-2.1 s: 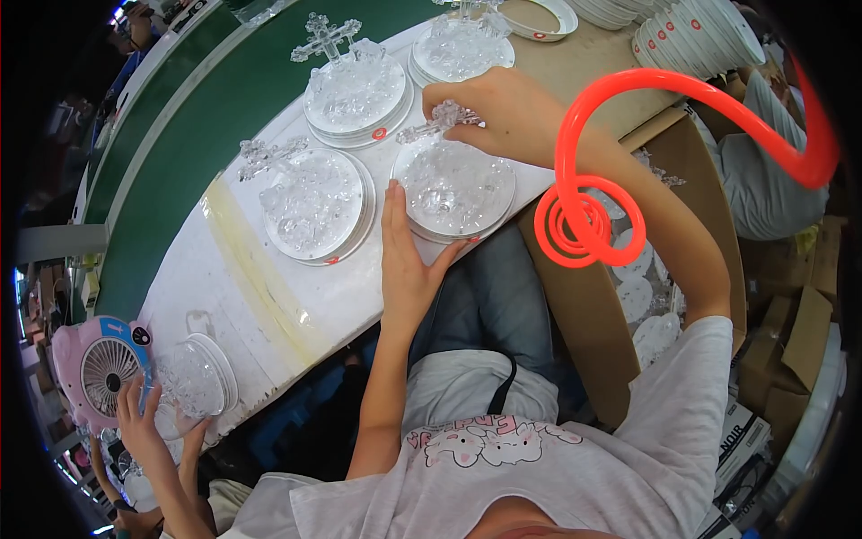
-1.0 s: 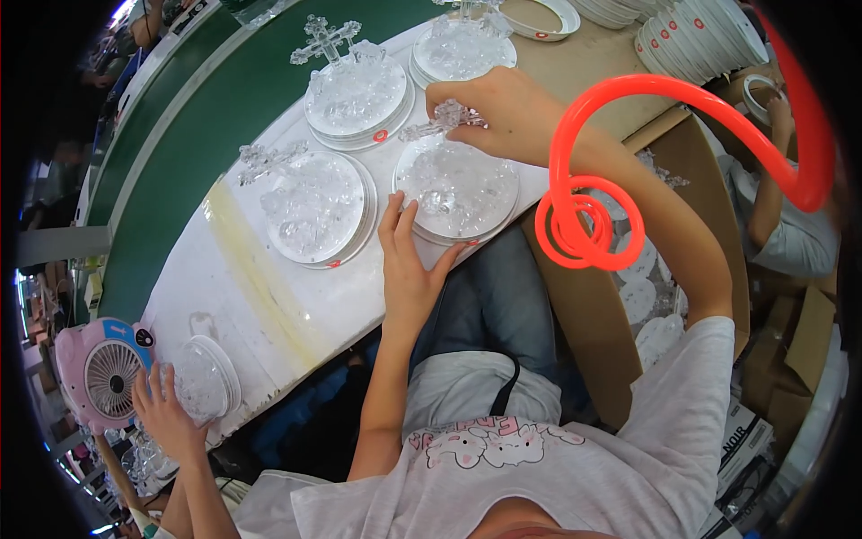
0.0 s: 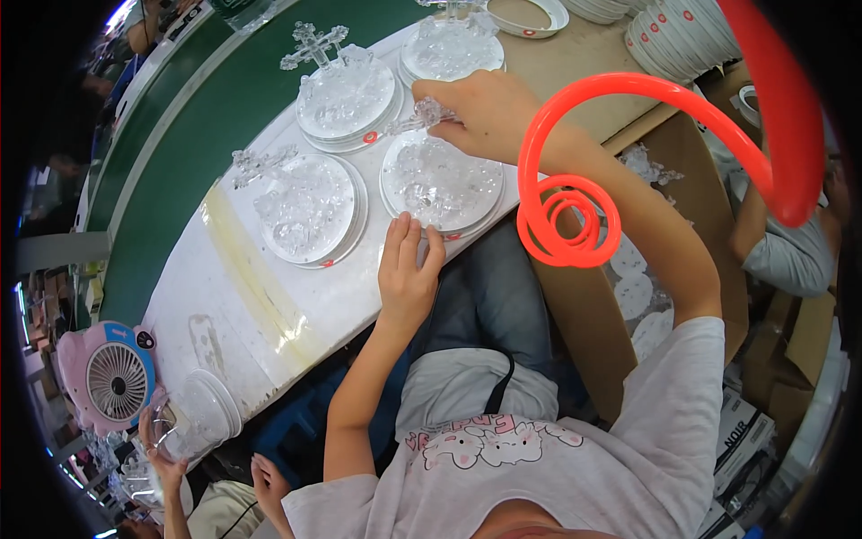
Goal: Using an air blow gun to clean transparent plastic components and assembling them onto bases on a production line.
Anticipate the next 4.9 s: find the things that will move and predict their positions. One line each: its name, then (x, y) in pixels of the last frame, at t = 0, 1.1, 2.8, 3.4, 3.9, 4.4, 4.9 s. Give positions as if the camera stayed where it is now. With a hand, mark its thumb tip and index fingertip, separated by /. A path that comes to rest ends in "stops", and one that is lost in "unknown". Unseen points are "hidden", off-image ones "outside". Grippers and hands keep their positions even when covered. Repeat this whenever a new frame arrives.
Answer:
left hand: (425, 244)/(432, 228) (457, 239)/(375, 183) (456, 238)/(380, 185) (437, 249)/(433, 228) (440, 246)/(435, 226) (386, 260)/(332, 238) (339, 249)/(246, 217)
right hand: (444, 128)/(435, 104) (444, 118)/(438, 95) (433, 128)/(424, 105) (433, 132)/(427, 105) (502, 146)/(479, 114) (623, 114)/(607, 97) (464, 237)/(512, 147)

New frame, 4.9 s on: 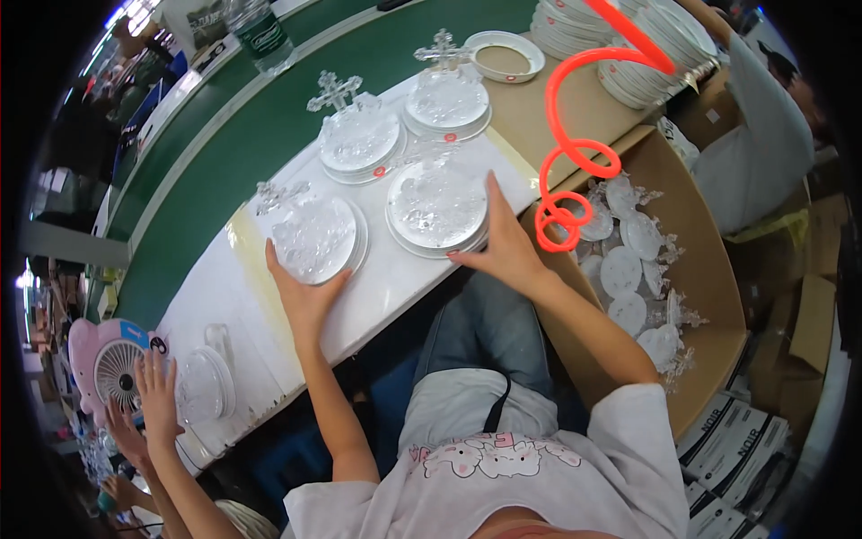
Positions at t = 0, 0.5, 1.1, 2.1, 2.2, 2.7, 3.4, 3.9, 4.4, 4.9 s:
clear cross ornament on white base: (438, 205) (380, 233) (319, 267) (252, 280) stops
clear cross ornament on white base: (315, 237) (278, 232) (264, 198) (285, 187) stops
blue air blow gun with orange hose: hidden hidden hidden (573, 270) (573, 270) (548, 289) (583, 281) (537, 299) (583, 305) (614, 310)
clear plastic cross component: hidden hidden hidden (589, 217) (589, 217) (589, 217) (589, 217) (589, 217) (555, 213) (560, 211)
left hand: (349, 271)/(269, 239) (307, 259)/(238, 241) (250, 230)/(218, 218) (456, 262)/(397, 212) (528, 245)/(481, 178) (492, 318)/(496, 342) (593, 230)/(589, 242) (594, 312)/(586, 317) (543, 211)/(539, 214) (552, 198)/(557, 195)
right hand: (456, 258)/(493, 178) (425, 295)/(426, 230) (373, 301)/(369, 241) (605, 262)/(600, 251) (586, 260)/(579, 257) (560, 275)/(529, 301) (577, 320)/(566, 314) (534, 297)/(538, 296) (586, 306)/(568, 304) (610, 325)/(597, 302)

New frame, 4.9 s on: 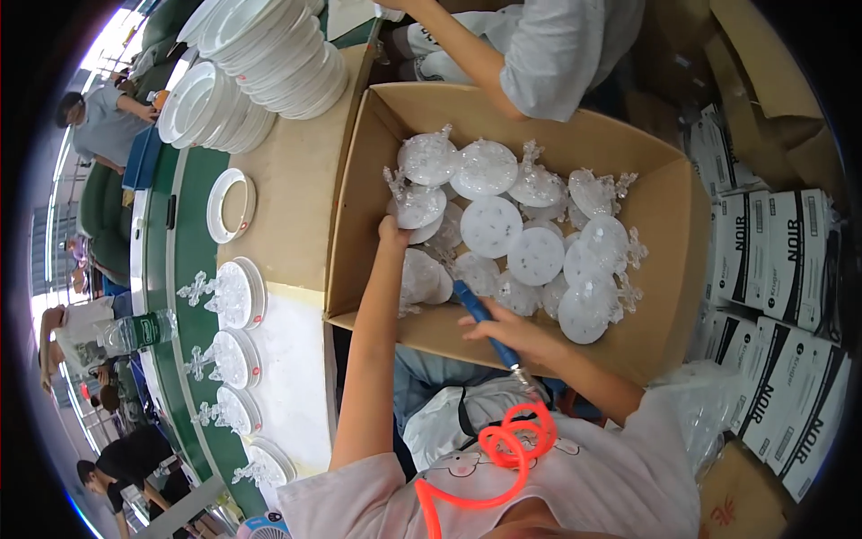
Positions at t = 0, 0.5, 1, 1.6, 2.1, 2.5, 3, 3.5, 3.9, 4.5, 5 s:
blue air blow gun with orange hose: (477, 309) (478, 301) (496, 291) (483, 295) (505, 281) (481, 292) (485, 304) (510, 295) (531, 298) (536, 290) (536, 290)
clear plastic cross component: (418, 205) (419, 205) (428, 198) (432, 200) (433, 195) (425, 207) (430, 207) (430, 208) (420, 208) (285, 381) (280, 384)
left hand: (397, 207)/(403, 195) (389, 207)/(395, 200) (396, 199)/(401, 193) (397, 196)/(412, 195) (392, 194)/(407, 191) (393, 196)/(401, 193) (394, 194)/(406, 204) (396, 191)/(412, 198) (382, 186)/(402, 188) (252, 380)/(253, 369) (250, 417)/(252, 410)
right hand: (475, 332)/(466, 302) (484, 328)/(468, 312) (500, 316)/(500, 295) (494, 315)/(486, 297) (506, 303)/(501, 286) (492, 315)/(489, 299) (496, 330)/(492, 306) (513, 321)/(507, 301) (530, 323)/(519, 301) (536, 315)/(527, 296) (541, 316)/(531, 295)

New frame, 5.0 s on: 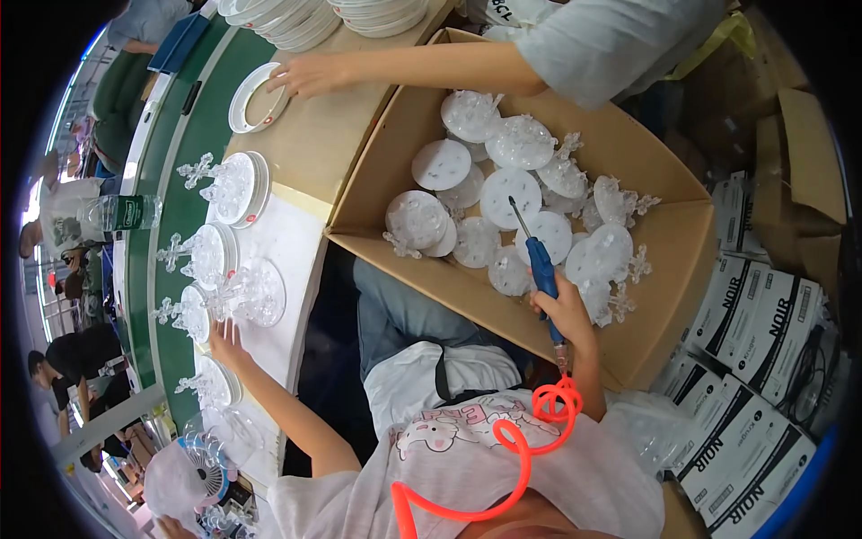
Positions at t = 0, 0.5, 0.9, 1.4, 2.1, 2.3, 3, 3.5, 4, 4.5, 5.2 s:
blue air blow gun with orange hose: (541, 268) (532, 271) (523, 278) (513, 286) (514, 289) (528, 288) (511, 303) (526, 300) (537, 276) (518, 289) (523, 293)
clear plastic cross component: (415, 221) (425, 225) (432, 221) (468, 204) (454, 216) (451, 211) (449, 197) (444, 189) (445, 186) (449, 178) (446, 170)
left hand: (210, 325)/(214, 318) (432, 195)/(423, 187) (444, 199)/(435, 193) (477, 178)/(477, 183) (473, 189)/(472, 194) (467, 181)/(467, 186) (452, 163)/(455, 166) (444, 154)/(449, 160) (448, 156)/(451, 164) (447, 147)/(453, 155) (432, 137)/(440, 142)
right hand: (539, 294)/(533, 273) (528, 295)/(529, 277) (522, 303)/(525, 288) (516, 314)/(512, 289) (520, 316)/(521, 295) (531, 314)/(530, 295) (517, 326)/(516, 304) (532, 330)/(524, 308) (537, 305)/(534, 289) (521, 317)/(511, 294) (522, 322)/(514, 301)

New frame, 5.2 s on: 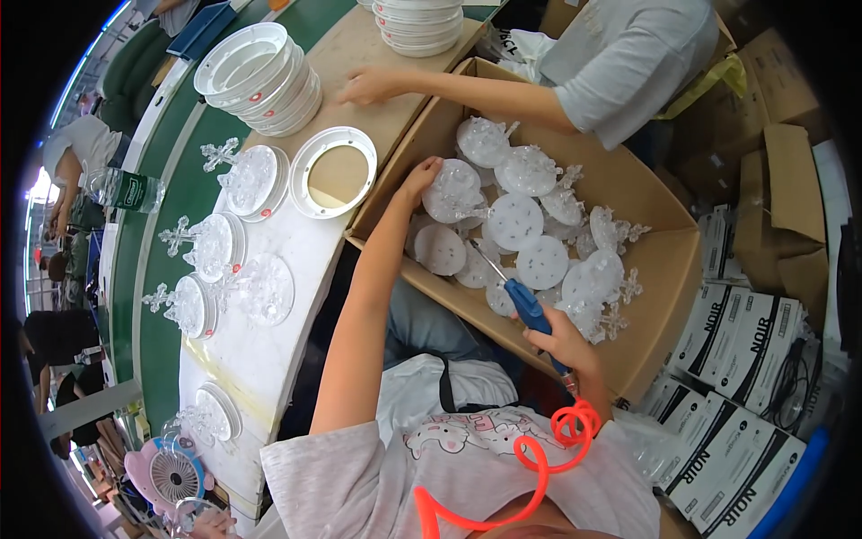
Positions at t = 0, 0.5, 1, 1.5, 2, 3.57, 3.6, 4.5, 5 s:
blue air blow gun with orange hose: (528, 307) (555, 310) (553, 278) (571, 290) (570, 290) (531, 300) (538, 298) (529, 301) (547, 309)
clear plastic cross component: (453, 191) (459, 188) (258, 370) (241, 350) stops
clear plastic cross component: (455, 179) (455, 179) (455, 179) (455, 179) (456, 185) (468, 193) (466, 193) (446, 165) (439, 160)
left hand: (441, 159)/(447, 165) (442, 154)/(449, 160) (232, 382)/(234, 369) (196, 404)/(197, 392) (464, 220)/(475, 172) (461, 158)/(481, 174) (457, 156)/(478, 171) (425, 137)/(449, 140) (413, 136)/(447, 134)
right hand: (527, 334)/(518, 315) (545, 344)/(529, 312) (548, 302)/(532, 279) (562, 314)/(547, 292) (558, 312)/(545, 290) (526, 327)/(518, 306) (532, 327)/(524, 306) (524, 333)/(515, 315) (539, 337)/(529, 314)

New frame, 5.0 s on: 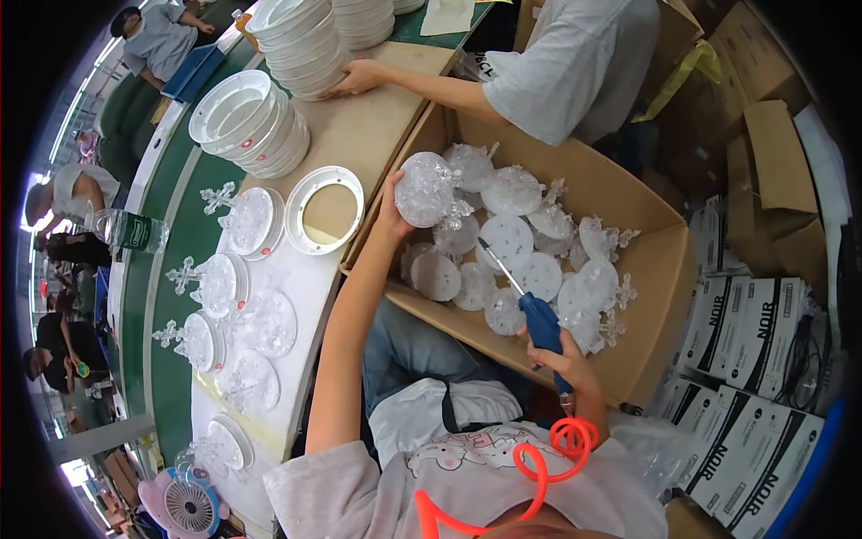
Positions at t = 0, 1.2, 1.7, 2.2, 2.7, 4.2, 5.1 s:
blue air blow gun with orange hose: (540, 323) (517, 320) (532, 340) (528, 317) (522, 329) (545, 321) (546, 317)
clear plastic cross component: (427, 190) (430, 195) (415, 191) (297, 284) (301, 260) stops
left hand: (399, 169)/(433, 164) (408, 169)/(434, 167) (378, 178)/(413, 164) (261, 307)/(274, 276) (266, 286)/(277, 266) (484, 290)/(529, 249) (493, 276)/(526, 229)
right hand: (534, 351)/(523, 330) (514, 346)/(503, 327) (524, 370)/(510, 347) (522, 350)/(506, 324) (519, 357)/(507, 338) (543, 342)/(542, 331) (543, 339)/(535, 324)

